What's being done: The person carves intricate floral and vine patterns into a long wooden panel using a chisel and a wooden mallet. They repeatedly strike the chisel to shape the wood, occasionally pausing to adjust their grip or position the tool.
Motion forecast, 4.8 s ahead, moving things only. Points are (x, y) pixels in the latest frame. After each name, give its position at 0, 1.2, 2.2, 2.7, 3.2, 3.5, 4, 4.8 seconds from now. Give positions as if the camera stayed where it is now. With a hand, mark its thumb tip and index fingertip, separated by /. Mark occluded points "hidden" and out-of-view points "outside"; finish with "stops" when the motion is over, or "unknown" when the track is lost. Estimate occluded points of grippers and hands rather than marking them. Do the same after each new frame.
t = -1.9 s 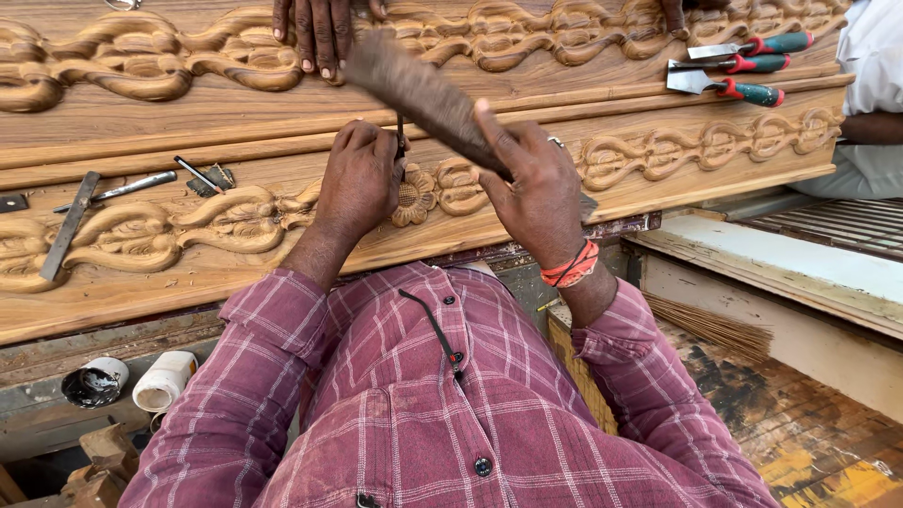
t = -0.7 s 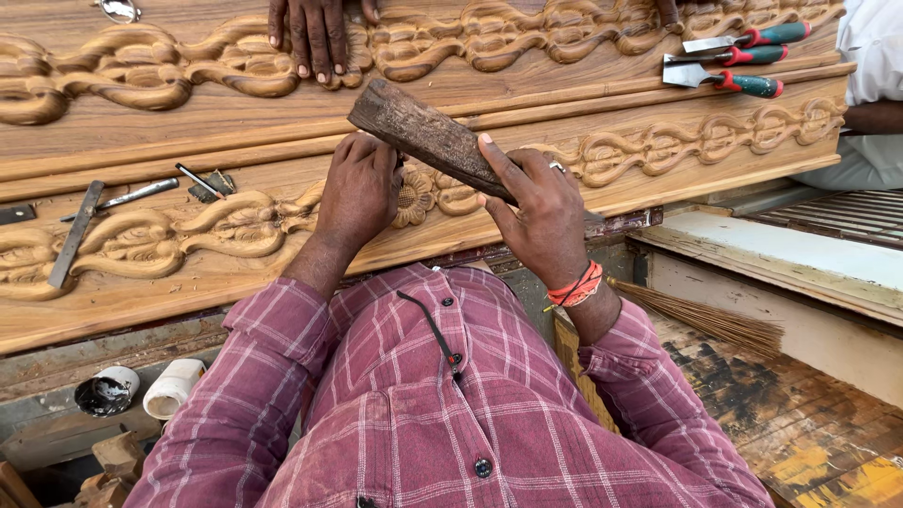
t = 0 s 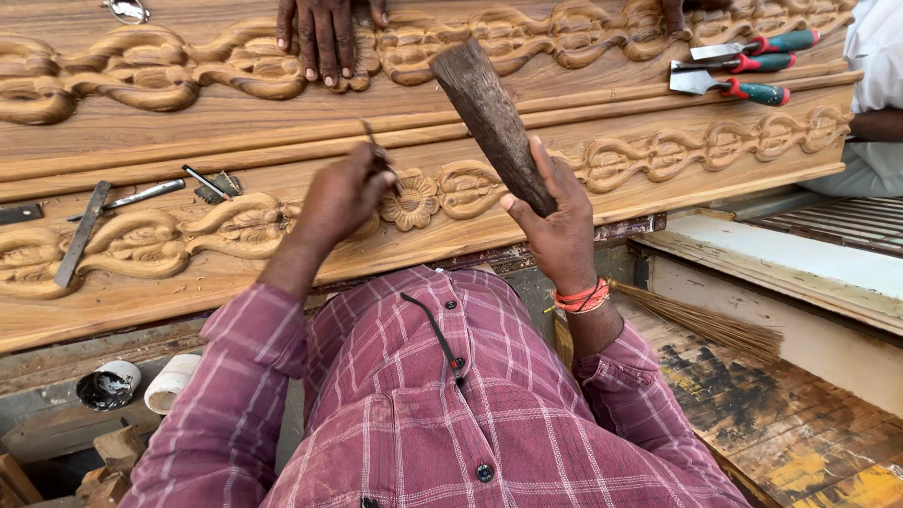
dark wooden mallet: (505, 138) (476, 143) (458, 126) (450, 112) (450, 125) (489, 124) (502, 137) (457, 114)
thin metal carving chisel: (382, 158) (394, 143) (399, 144) (397, 143) (399, 147) (368, 133) (395, 133) (402, 140)
left hand: (390, 173)/(384, 160) (404, 165)/(394, 152) (404, 164)/(396, 149) (403, 164)/(394, 150) (403, 172)/(395, 156) (384, 152)/(374, 141) (402, 153)/(395, 140) (406, 157)/(394, 141)
right hand: (502, 201)/(532, 138) (484, 202)/(506, 137) (475, 178)/(486, 109) (471, 173)/(480, 101) (475, 181)/(479, 110) (496, 188)/(517, 120) (503, 196)/(527, 135) (469, 163)/(486, 88)

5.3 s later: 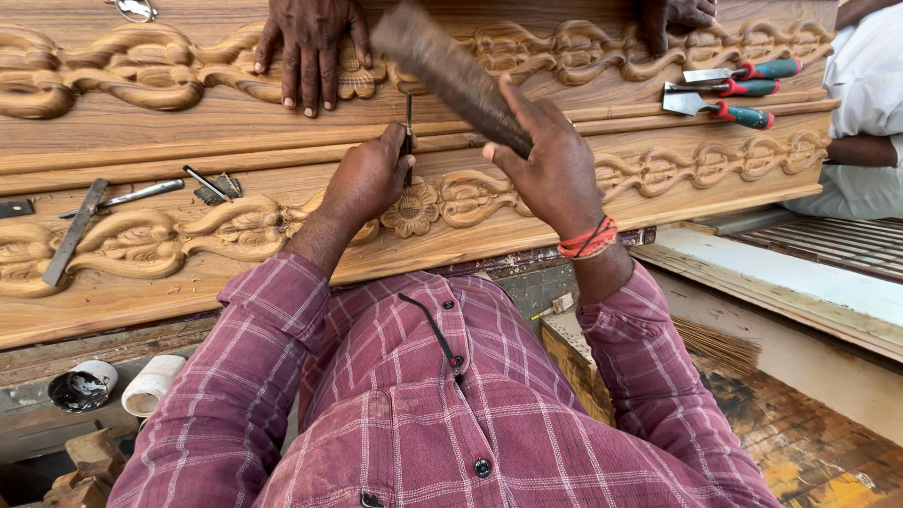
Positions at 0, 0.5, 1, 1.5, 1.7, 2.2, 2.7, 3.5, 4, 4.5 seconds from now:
dark wooden mallet: (473, 96) (470, 115) (472, 96) (477, 124) (477, 119) (478, 121) (477, 133) (477, 126) (478, 141) (481, 150)
thin metal carving chisel: (409, 135) (414, 142) (412, 135) (412, 143) (415, 141) (413, 143) (415, 148) (416, 147) (416, 153) (416, 156)
right hand: (481, 156)/(506, 81) (475, 161)/(490, 86) (483, 159)/(508, 83) (485, 174)/(507, 96) (488, 173)/(515, 97) (489, 180)/(516, 103) (491, 187)/(510, 116) (488, 189)/(514, 120) (490, 198)/(513, 131) (494, 204)/(515, 137)

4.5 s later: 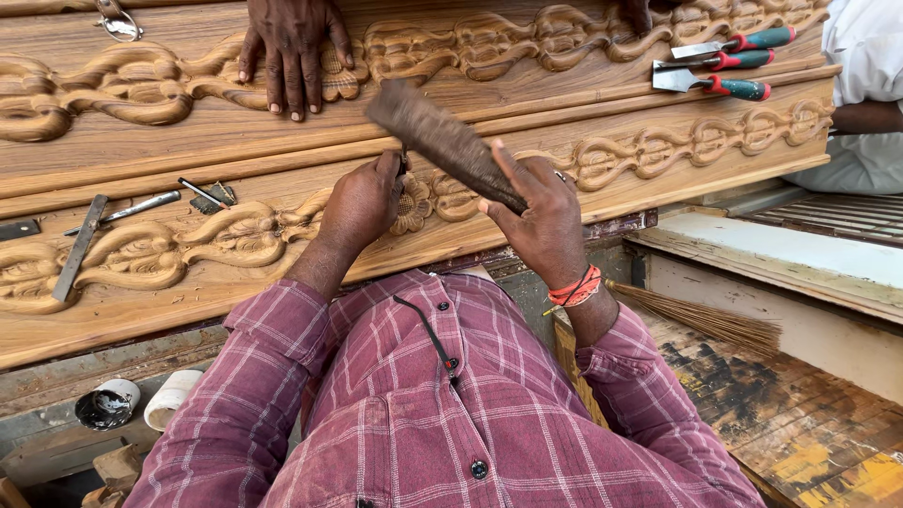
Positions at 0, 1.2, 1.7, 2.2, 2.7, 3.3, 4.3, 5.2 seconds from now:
dark wooden mallet: (463, 155) (515, 208) (476, 296) (469, 275) (460, 268) (468, 277) (520, 219) (527, 199)
thin metal carving chisel: (404, 164) (425, 204) (424, 188) (423, 183) (420, 178) (423, 178) (314, 181) (210, 265)
left hand: (398, 184)/(392, 165) (419, 236)/(436, 220) (419, 231)/(437, 208) (415, 223)/(436, 205) (414, 222)/(435, 204) (412, 222)/(435, 202) (363, 207)/(356, 191) (163, 230)/(152, 222)
right hand: (480, 208)/(496, 140) (504, 244)/(523, 224) (489, 276)/(503, 259) (490, 268)/(496, 245) (487, 263)/(492, 243) (478, 267)/(492, 245) (507, 239)/(526, 217) (505, 236)/(522, 226)

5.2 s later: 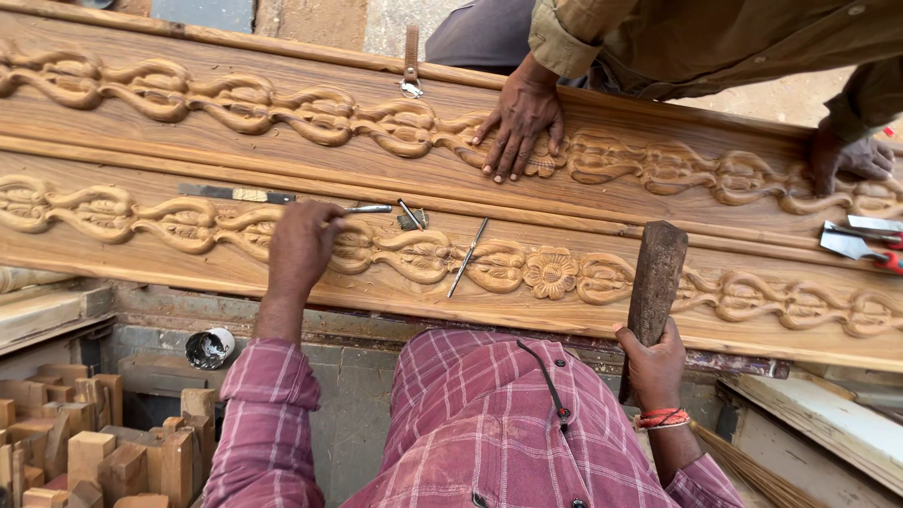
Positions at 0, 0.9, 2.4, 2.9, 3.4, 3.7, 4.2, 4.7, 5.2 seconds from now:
dark wooden mallet: (650, 299) (647, 309) (592, 238) (509, 235) (476, 238) (486, 236) (537, 211) (669, 274) (678, 290)
thick steel gouge: (356, 210) (352, 216) (480, 262) (489, 260) (485, 256) (482, 253) (478, 248) (514, 238) (594, 220)
flat steel chisel blade: hidden (348, 246) (296, 238) stops
left hand: (347, 224)/(342, 215) (328, 226)/(328, 220) (486, 251)/(485, 243) (492, 251)/(495, 263) (494, 253)/(487, 250) (493, 251)/(485, 253) (486, 237)/(488, 232) (521, 241)/(509, 237) (581, 236)/(571, 231)
right hand: (619, 326)/(636, 322) (615, 330)/(631, 327) (592, 286)/(617, 250) (555, 270)/(520, 197) (524, 266)/(496, 204) (529, 263)/(497, 210) (565, 257)/(561, 187) (659, 310)/(688, 267) (666, 324)/(701, 290)

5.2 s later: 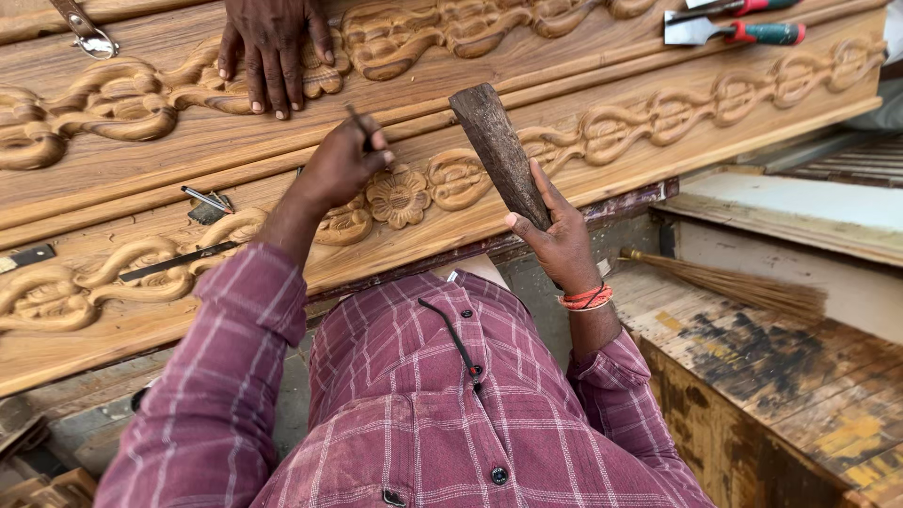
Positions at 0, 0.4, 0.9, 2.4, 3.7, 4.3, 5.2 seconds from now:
dark wooden mallet: (511, 172) (503, 161) (489, 130) (503, 185) (459, 187) (510, 171) (527, 140)
thick steel gouge: (367, 137) (412, 120) (421, 128) (405, 138) hidden (390, 136) (408, 144)
left hand: (393, 155)/(379, 154) (412, 155)/(410, 146) (413, 153)/(414, 147) (405, 149)/(406, 142) (406, 168)/(408, 160) (404, 154)/(394, 137) (418, 151)/(412, 145)
right hand: (510, 216)/(536, 161) (502, 212)/(527, 156) (486, 187)/(514, 120) (500, 222)/(522, 165) (476, 230)/(484, 171) (510, 216)/(533, 164) (530, 187)/(551, 126)

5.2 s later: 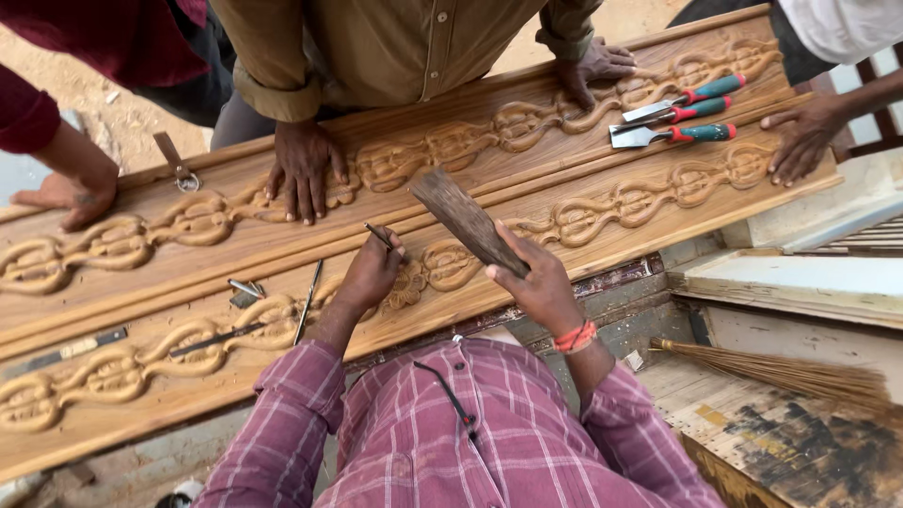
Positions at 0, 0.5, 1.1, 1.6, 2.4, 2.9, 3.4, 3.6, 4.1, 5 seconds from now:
dark wooden mallet: (480, 233) (450, 224) (411, 211) (432, 215) (521, 254) (531, 266) stops
thin metal carving chisel: (308, 302) (308, 302) (308, 302) (308, 302) (326, 299) (357, 271) (403, 246) (390, 262) (372, 254) (357, 283)
thick steel gouge: (387, 243) (391, 246) (389, 242) (379, 248) (291, 294) stops
left hand: (401, 247)/(395, 243) (401, 253)/(394, 244) (398, 256)/(390, 244) (396, 253)/(387, 243) (328, 308)/(314, 311) (365, 282)/(359, 283) (417, 249)/(407, 249) (404, 269)/(394, 259) (381, 269)/(375, 258) (370, 284)/(359, 276)
right hand: (487, 272)/(499, 221) (466, 260)/(463, 206) (438, 253)/(427, 200) (453, 253)/(448, 199) (520, 274)/(530, 240) (527, 283)/(541, 251) stops

